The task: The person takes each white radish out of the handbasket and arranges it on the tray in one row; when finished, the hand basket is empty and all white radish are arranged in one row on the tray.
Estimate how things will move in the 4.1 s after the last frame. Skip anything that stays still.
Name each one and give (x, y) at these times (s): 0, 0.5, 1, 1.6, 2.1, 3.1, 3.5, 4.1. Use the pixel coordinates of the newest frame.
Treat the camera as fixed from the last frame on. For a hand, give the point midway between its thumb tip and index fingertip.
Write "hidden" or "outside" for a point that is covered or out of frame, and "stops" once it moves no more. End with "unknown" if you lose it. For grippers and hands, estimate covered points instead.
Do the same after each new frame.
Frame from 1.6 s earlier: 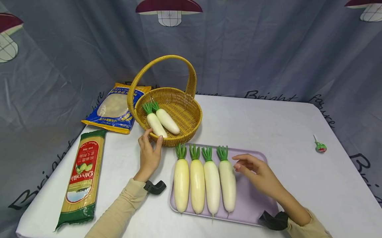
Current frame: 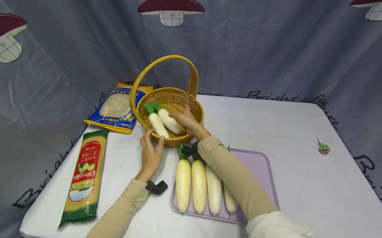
right hand: (181, 108) (178, 117) (177, 120) (174, 119) (170, 120) (169, 117) (169, 115) (171, 112)

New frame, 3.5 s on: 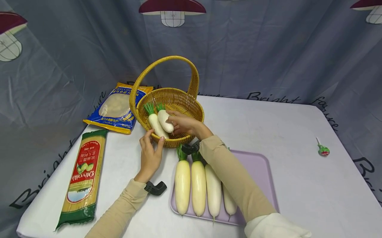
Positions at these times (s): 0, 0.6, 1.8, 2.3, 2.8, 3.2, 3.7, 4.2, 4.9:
white radish with green top: (165, 120) (165, 117) (216, 133) (244, 167) (244, 185) (244, 190) (244, 190) (246, 174) (246, 174)
right hand: (169, 116) (171, 112) (227, 132) (254, 167) (253, 187) (249, 195) (247, 192) (243, 184) (199, 175)

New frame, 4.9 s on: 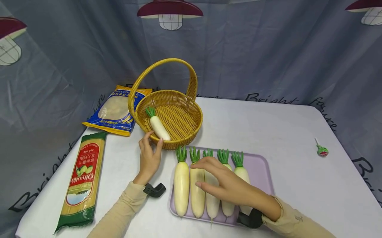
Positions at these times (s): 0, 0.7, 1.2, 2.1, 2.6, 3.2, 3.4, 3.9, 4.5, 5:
white radish with green top: (159, 127) (159, 127) (159, 127) (158, 126) (158, 126) (159, 127) (159, 126) (159, 127) (160, 125) (162, 119)
right hand: (197, 176) (173, 120) (167, 120) (168, 126) (166, 126) (163, 126) (163, 125) (163, 125) (163, 122) (167, 115)

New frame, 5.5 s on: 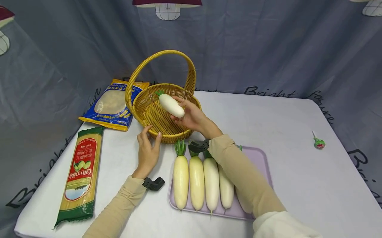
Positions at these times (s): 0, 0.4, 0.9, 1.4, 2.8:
white radish with green top: (171, 104) (194, 104) (238, 129) (261, 166) (256, 184)
right hand: (178, 100) (205, 101) (248, 132) (271, 169) (265, 186)

